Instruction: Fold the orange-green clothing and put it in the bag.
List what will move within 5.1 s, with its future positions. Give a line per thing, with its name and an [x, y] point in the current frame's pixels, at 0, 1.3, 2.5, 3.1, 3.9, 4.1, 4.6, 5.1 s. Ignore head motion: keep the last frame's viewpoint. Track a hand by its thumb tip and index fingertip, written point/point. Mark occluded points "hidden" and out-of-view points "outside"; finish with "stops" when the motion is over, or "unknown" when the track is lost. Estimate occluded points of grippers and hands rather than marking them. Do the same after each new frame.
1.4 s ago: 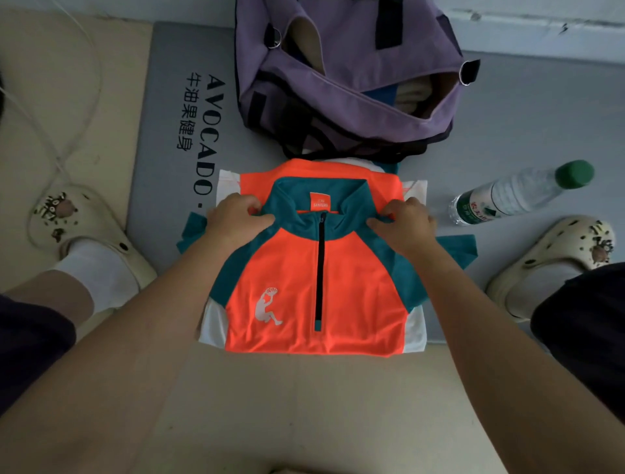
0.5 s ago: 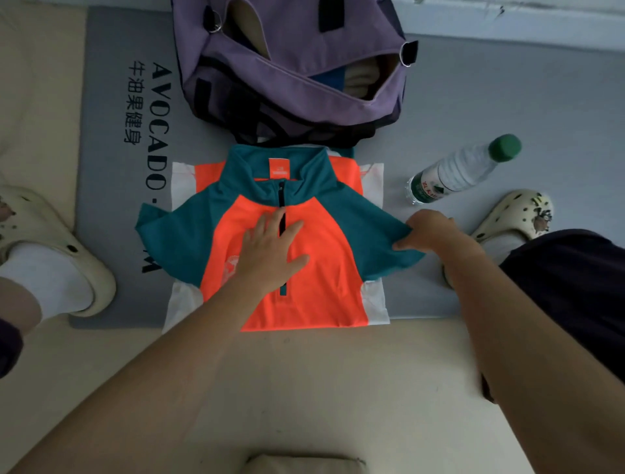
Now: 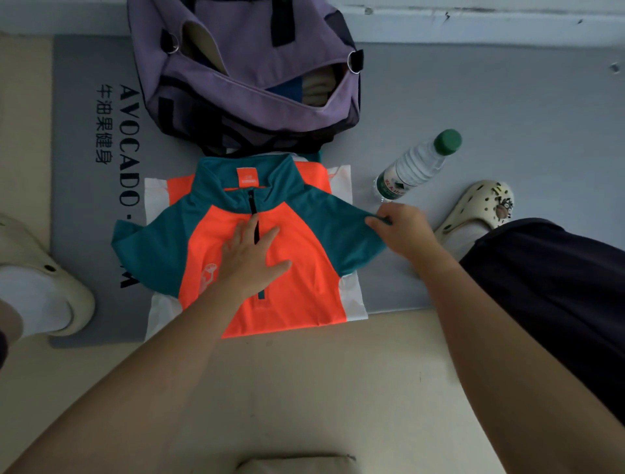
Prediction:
left hand: [289, 261]/[276, 226] [285, 243]/[287, 241] [261, 256]/[259, 262] [159, 257]/[143, 238] [138, 258]/[105, 276] [120, 264]/[114, 277] [186, 250]/[191, 251] [176, 238]/[159, 220]
right hand: [369, 221]/[380, 227] [341, 221]/[337, 207] [329, 208]/[339, 213] [225, 263]/[220, 218] [221, 257]/[219, 217] [221, 255]/[220, 221] [239, 238]/[256, 259] [256, 243]/[263, 250]

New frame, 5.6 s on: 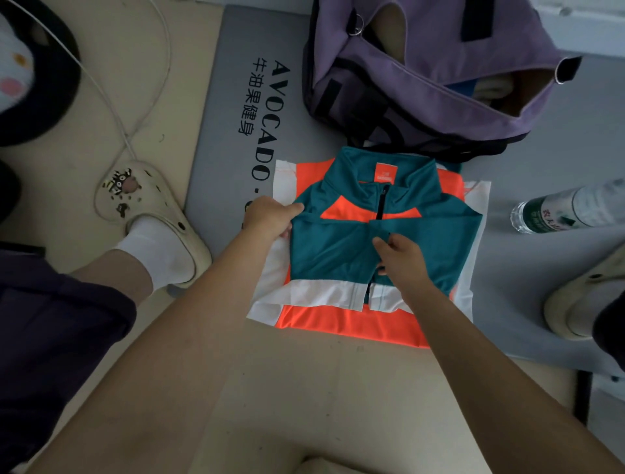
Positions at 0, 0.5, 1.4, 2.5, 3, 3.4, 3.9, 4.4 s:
orange and green zip shirt: [373, 246] [370, 247] [371, 246] [367, 244] [369, 246] [368, 249] [370, 253] [360, 243]
left hand: [300, 205]/[291, 222] [294, 199]/[283, 215] [289, 186]/[290, 179] [271, 152]/[269, 148] [295, 285]/[269, 268] [373, 316]/[361, 289] [451, 301]/[446, 306] [428, 281]/[417, 285]
right hand: [376, 239]/[381, 255] [371, 245]/[371, 248] [370, 241]/[373, 251] [351, 238]/[366, 193] [442, 298]/[479, 302] [454, 329]/[480, 353] [444, 326]/[438, 323] [458, 221]/[461, 221]

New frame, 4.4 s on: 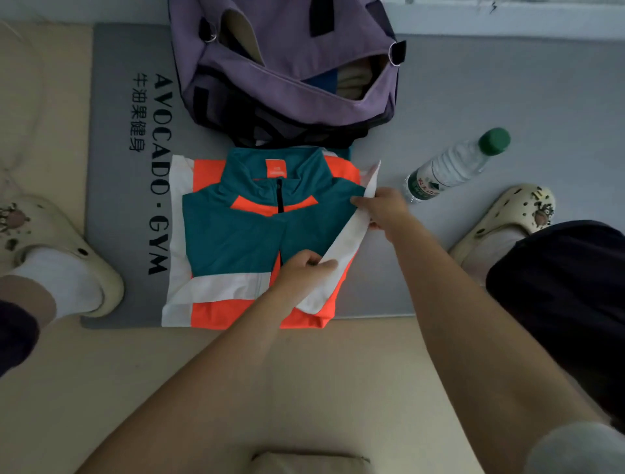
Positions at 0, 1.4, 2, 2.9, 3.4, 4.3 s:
orange and green zip shirt: [266, 238] [234, 241] [254, 250] [245, 243] [248, 242] [228, 224]
left hand: [331, 261]/[324, 267] [213, 280]/[210, 289] [191, 219]/[173, 222] [196, 241]/[197, 266] [213, 249]/[218, 260] [177, 218]/[170, 208]
right hand: [353, 201]/[358, 201] [267, 217]/[280, 235] [278, 220]/[297, 219] [267, 207]/[289, 203] [274, 216]/[284, 221] [271, 197]/[281, 192]

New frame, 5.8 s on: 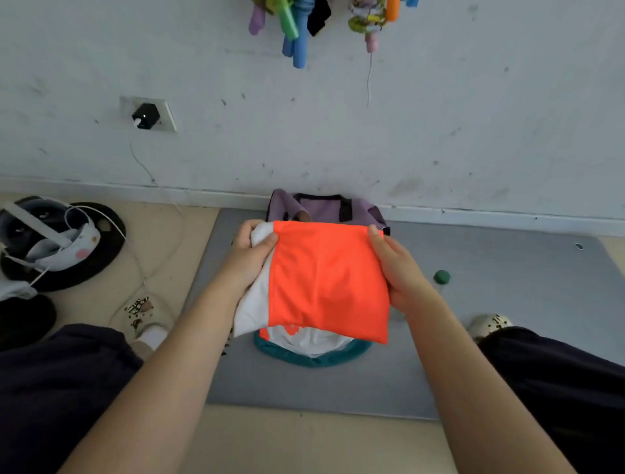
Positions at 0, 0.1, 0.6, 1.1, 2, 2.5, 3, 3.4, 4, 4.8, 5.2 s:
orange and green zip shirt: [316, 280] [311, 304] [310, 351] [355, 348] [330, 323] [333, 320] [334, 319] [333, 319] [330, 321] stops
white and orange zip shirt: [311, 343] [311, 343] [311, 343] [322, 271] [225, 309] [211, 314] stops
left hand: [274, 233]/[271, 228] [279, 260]/[274, 255] [293, 342]/[286, 339] [319, 305]/[311, 291] [274, 316]/[264, 300] [303, 332]/[297, 346] [311, 347]/[320, 359] [313, 342]/[311, 345] [294, 305]/[291, 312] [297, 321]/[286, 335] [300, 344]/[301, 366]
right hand: [364, 231]/[354, 240] [345, 277]/[339, 285] [338, 341]/[339, 340] [382, 331]/[382, 332] [357, 312]/[363, 311] [363, 337]/[373, 351] [337, 347]/[335, 355] [363, 339]/[378, 351] [364, 320]/[373, 325] [352, 322]/[363, 337] [349, 341]/[353, 342]

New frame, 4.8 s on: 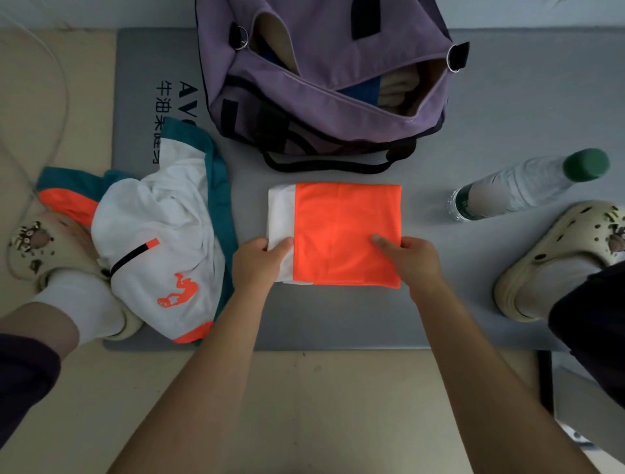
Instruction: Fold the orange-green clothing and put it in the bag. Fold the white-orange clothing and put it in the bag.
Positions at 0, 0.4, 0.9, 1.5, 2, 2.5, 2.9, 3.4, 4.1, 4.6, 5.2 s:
orange and green zip shirt: [335, 235] [335, 235] [335, 234] [332, 236] [334, 236] [336, 242] [343, 207] [344, 116] [333, 49] [321, 70] [318, 57]
purple duffel bag: [324, 74] [324, 74] [324, 74] [324, 74] [324, 74] [324, 74] [324, 74] [324, 74] [323, 56] [324, 69] [319, 30]
left hand: [287, 238]/[272, 262] [294, 271]/[299, 298] [319, 262]/[316, 266] [278, 255]/[270, 262] [277, 193]/[273, 192] [308, 226]/[291, 238] [297, 189]/[291, 182] [326, 90]/[306, 86] [297, 39]/outside [282, 72]/[259, 45] [255, 37]/[223, 2]
right hand: [372, 236]/[390, 257] [368, 263]/[373, 261] [367, 266]/[370, 257] [378, 248]/[397, 254] [381, 230]/[394, 241] [366, 235]/[388, 248] [406, 185]/[399, 186] [371, 93]/[382, 89] [376, 34]/outside [360, 71]/[371, 74] [349, 44]/[389, 65]

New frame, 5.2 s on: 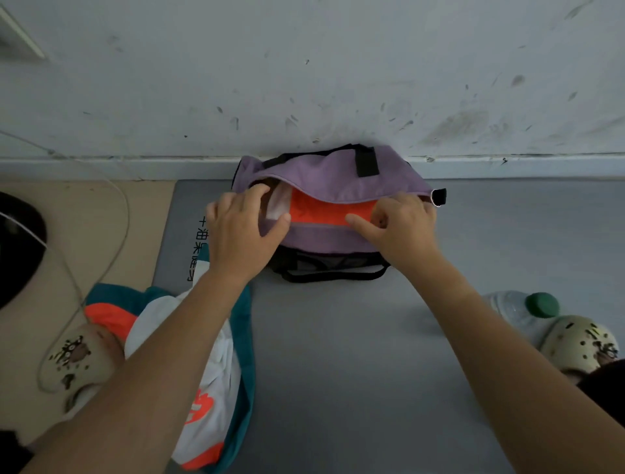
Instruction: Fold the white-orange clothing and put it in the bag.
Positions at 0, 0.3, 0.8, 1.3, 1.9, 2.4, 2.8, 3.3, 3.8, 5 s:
white and orange zip shirt: [200, 376] [191, 358] [244, 392] outside hidden hidden hidden hidden hidden hidden
left hand: [286, 213]/[265, 190] [206, 310]/[175, 293] [259, 359]/[268, 375] [306, 455]/[290, 451] unknown
right hand: [351, 216]/[380, 228] [286, 301]/[290, 302] [237, 395]/[245, 398] [371, 385]/[364, 371] unknown

